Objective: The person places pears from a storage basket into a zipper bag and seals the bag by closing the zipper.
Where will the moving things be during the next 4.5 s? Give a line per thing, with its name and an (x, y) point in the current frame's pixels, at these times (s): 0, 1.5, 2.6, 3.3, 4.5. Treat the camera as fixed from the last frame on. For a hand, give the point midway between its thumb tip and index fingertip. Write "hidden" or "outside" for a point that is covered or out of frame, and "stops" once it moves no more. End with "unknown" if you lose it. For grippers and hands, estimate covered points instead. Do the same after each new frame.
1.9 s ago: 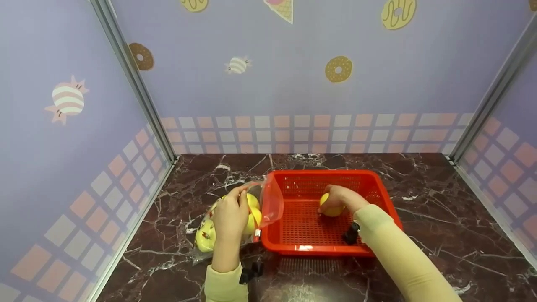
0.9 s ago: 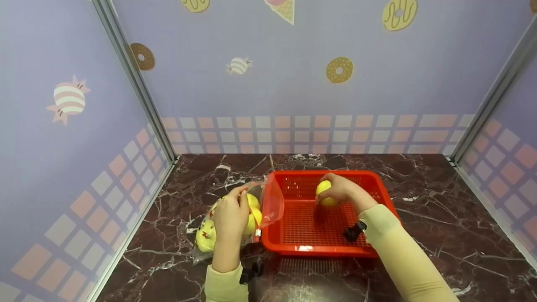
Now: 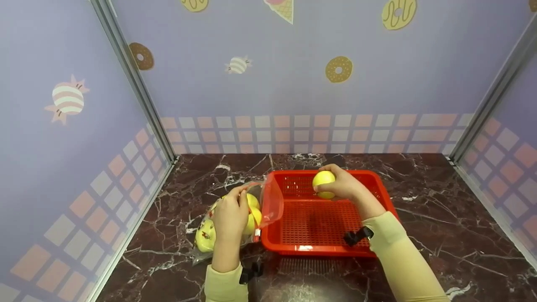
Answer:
yellow pear: (325, 184) (297, 183) (264, 198) (253, 196) (251, 197)
right hand: (314, 176) (288, 172) (254, 191) (263, 184) (269, 196)

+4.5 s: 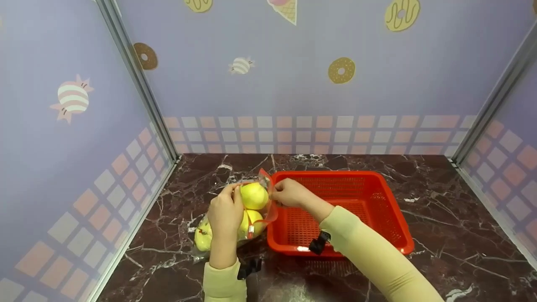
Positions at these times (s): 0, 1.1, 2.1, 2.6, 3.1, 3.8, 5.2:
yellow pear: (253, 196) (237, 220) (214, 220) (200, 212) (211, 213) stops
clear zipper bag with red seal: (237, 215) (240, 205) (231, 208) (222, 207) (230, 202) (231, 205) (233, 205)
left hand: (236, 182) (199, 175) (197, 193) (172, 182) (175, 187) (176, 187) (185, 184)
right hand: (270, 196) (256, 165) (262, 163) (259, 164) (262, 155) (207, 175) (199, 183)

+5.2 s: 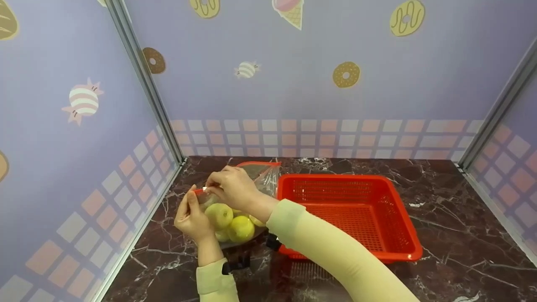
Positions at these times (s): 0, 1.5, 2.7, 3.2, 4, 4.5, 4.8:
right hand: (204, 185) (233, 176) (256, 169) (265, 166) (273, 162) (253, 204) (243, 219)

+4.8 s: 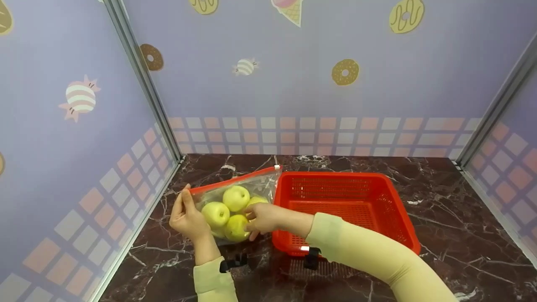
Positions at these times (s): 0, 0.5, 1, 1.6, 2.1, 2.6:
clear zipper bag with red seal: (235, 206) (243, 196) (220, 205) (233, 203) stops
left hand: (185, 184) (224, 179) (240, 176) (222, 186) (234, 177) (242, 181)
right hand: (242, 216) (234, 208) (238, 198) (255, 179) unknown

